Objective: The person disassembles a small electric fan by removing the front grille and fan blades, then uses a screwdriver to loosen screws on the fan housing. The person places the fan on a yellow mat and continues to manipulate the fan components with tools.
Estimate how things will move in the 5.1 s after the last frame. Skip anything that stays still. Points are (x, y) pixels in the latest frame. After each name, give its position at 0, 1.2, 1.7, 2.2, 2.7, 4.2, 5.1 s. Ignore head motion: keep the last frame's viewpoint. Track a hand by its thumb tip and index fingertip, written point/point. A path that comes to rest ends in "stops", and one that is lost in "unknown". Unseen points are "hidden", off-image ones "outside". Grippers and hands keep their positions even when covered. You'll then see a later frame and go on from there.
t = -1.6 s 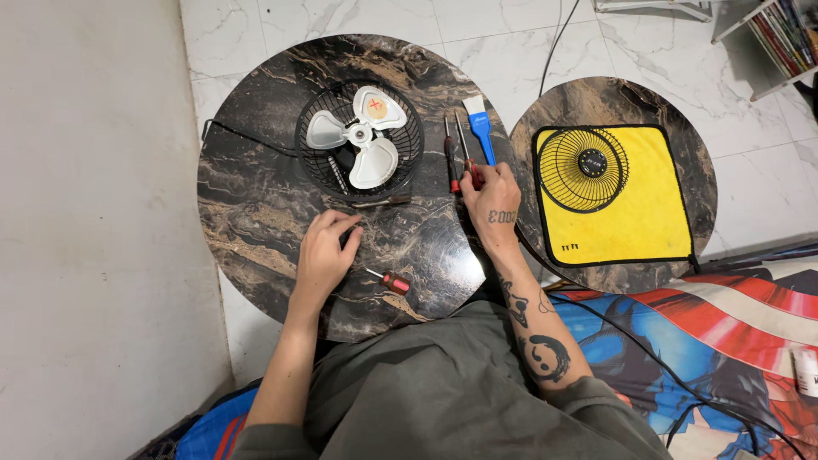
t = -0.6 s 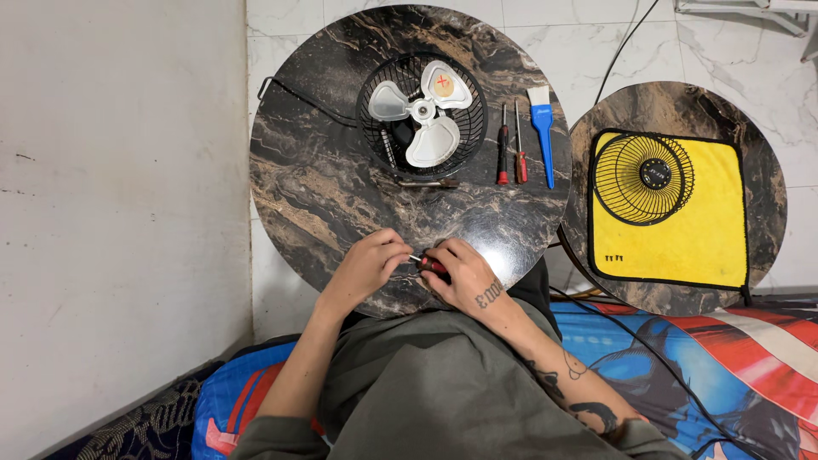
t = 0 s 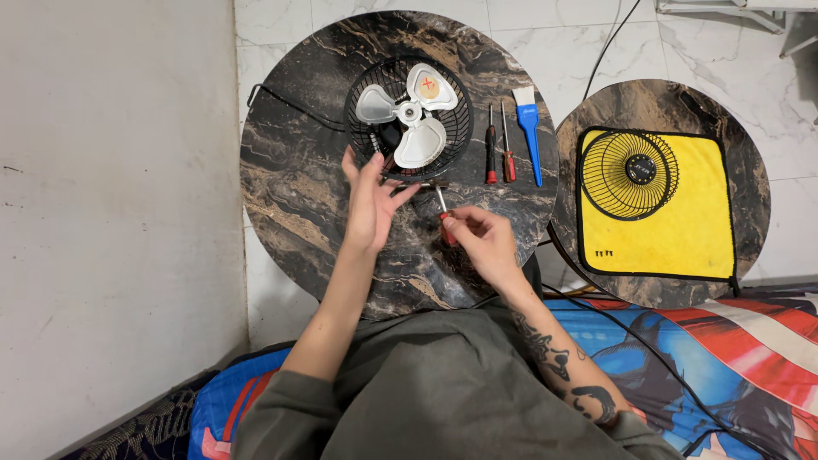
left hand: (376, 160)/(353, 143) (415, 168)/(363, 131) (362, 133)/(347, 121) (350, 106)/(363, 96) (372, 127)/(373, 94) (369, 128)/(375, 98) (368, 131)/(375, 105)
right hand: (449, 221)/(445, 221) (450, 213)/(449, 216) (451, 213)/(427, 216) (456, 202)/(442, 223) (453, 204)/(443, 225) (468, 195)/(438, 208) (445, 204)/(441, 213)

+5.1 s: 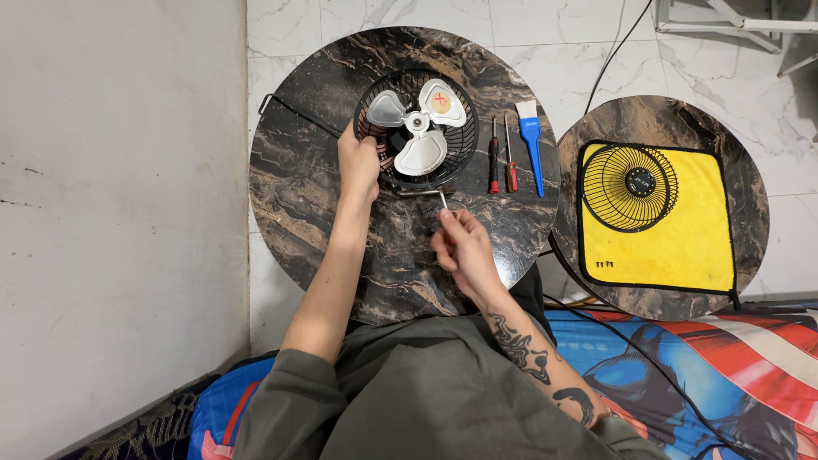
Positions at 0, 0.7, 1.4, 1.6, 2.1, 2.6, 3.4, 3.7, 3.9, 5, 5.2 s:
right hand: (448, 211)/(444, 220) (453, 214)/(452, 221) (452, 212)/(443, 212) (441, 215)/(442, 214) (457, 219)/(429, 225) (452, 219)/(451, 217) (464, 211)/(444, 227) (446, 218)/(448, 224) (451, 214)/(447, 221) (466, 211)/(445, 214) (465, 211)/(444, 215)

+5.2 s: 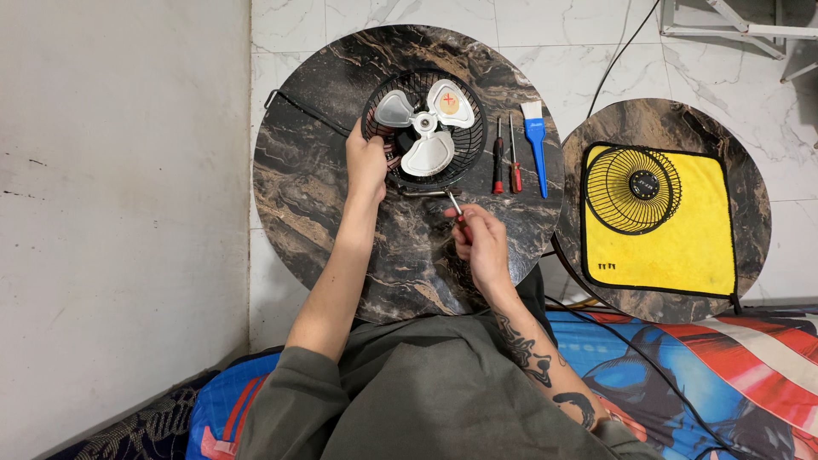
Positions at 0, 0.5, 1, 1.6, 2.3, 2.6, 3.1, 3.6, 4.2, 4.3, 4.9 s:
right hand: (469, 211)/(448, 215) (466, 213)/(448, 215) (465, 213)/(449, 213) (461, 215)/(447, 214) (469, 212)/(449, 212) (465, 212)/(447, 210) (464, 210)/(446, 209) (450, 212)/(439, 206) (461, 205)/(441, 207) (451, 212)/(441, 208) (451, 208)/(438, 206)

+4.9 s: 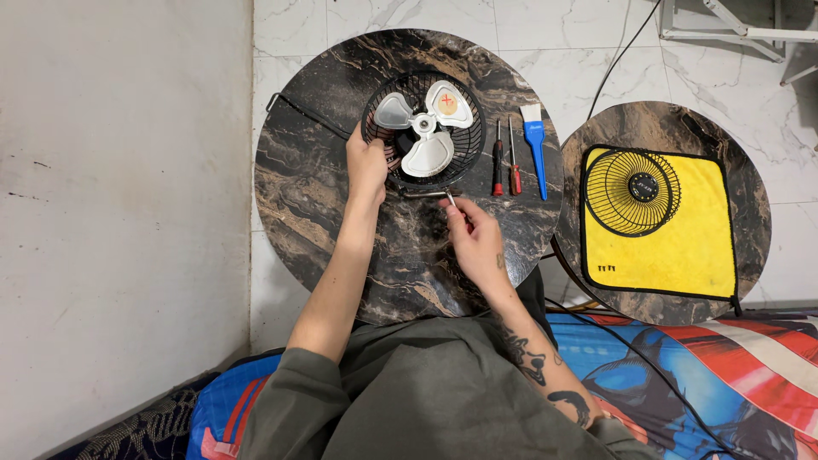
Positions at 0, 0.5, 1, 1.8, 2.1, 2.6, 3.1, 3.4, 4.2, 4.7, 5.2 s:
short red-handled screwdriver: (459, 216) (455, 214) (456, 221) (458, 212) (459, 214) (458, 221) (457, 215) (459, 221) (459, 220) (458, 216) (433, 239)
right hand: (451, 210)/(438, 207) (459, 208)/(441, 204) (464, 202)/(438, 209) (458, 212)/(449, 214) (458, 211)/(452, 217) (463, 212)/(443, 214) (448, 212)/(449, 216) (474, 208)/(441, 225) (473, 211)/(440, 220) (458, 213)/(461, 210) (432, 246)/(431, 230)

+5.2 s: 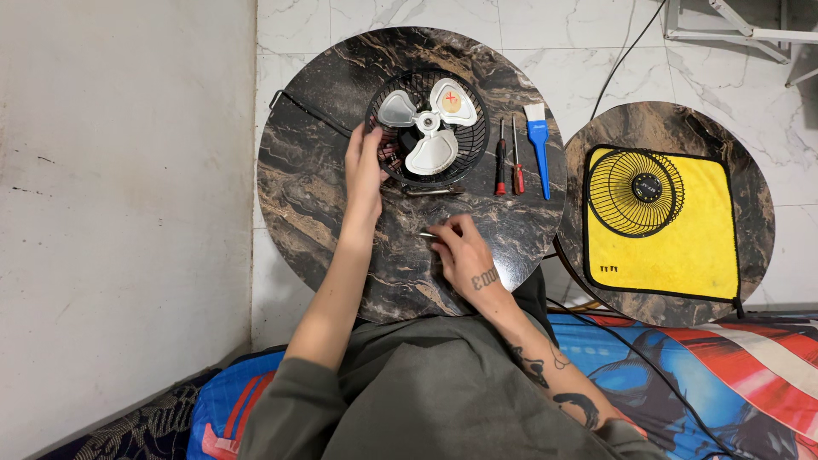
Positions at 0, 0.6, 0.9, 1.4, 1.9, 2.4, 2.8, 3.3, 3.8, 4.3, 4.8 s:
short red-handled screwdriver: (436, 238) (430, 257) (433, 256) stops
left hand: (375, 133)/(377, 122) (417, 261)/(418, 249) (418, 261)/(419, 249) (417, 217)/(391, 181) (396, 166)/(375, 147) (397, 164)/(379, 141) stops
right hand: (435, 244)/(434, 228) (432, 265)/(431, 243) (440, 267)/(440, 246) (453, 212)/(459, 204) (453, 191)/(454, 191) stops

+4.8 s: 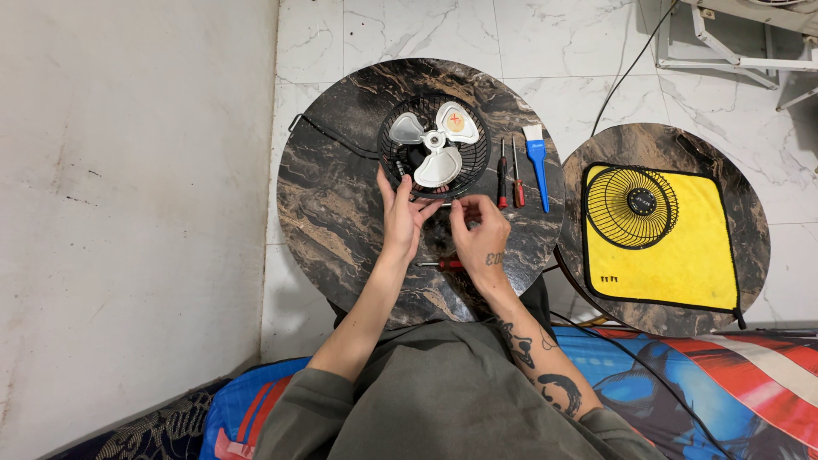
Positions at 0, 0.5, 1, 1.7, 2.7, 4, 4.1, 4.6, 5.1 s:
small screw: (456, 201) (457, 203) (452, 205) (456, 205) (457, 205) (613, 290) (625, 298) (659, 300) (652, 292)
left hand: (404, 177)/(387, 156) (405, 177)/(385, 158) (405, 179)/(386, 159) (407, 180)/(389, 158) (406, 179)/(388, 159) (471, 247)/(470, 223) (533, 269)/(538, 257) (660, 302)/(668, 294) (656, 290)/(657, 284)
right hand: (455, 202)/(462, 203) (456, 203)/(463, 206) (452, 206)/(463, 205) (456, 206)/(464, 205) (457, 206)/(464, 204) (617, 296)/(620, 291) (629, 304)/(632, 299) (656, 307)/(658, 300) (654, 300)/(653, 292)

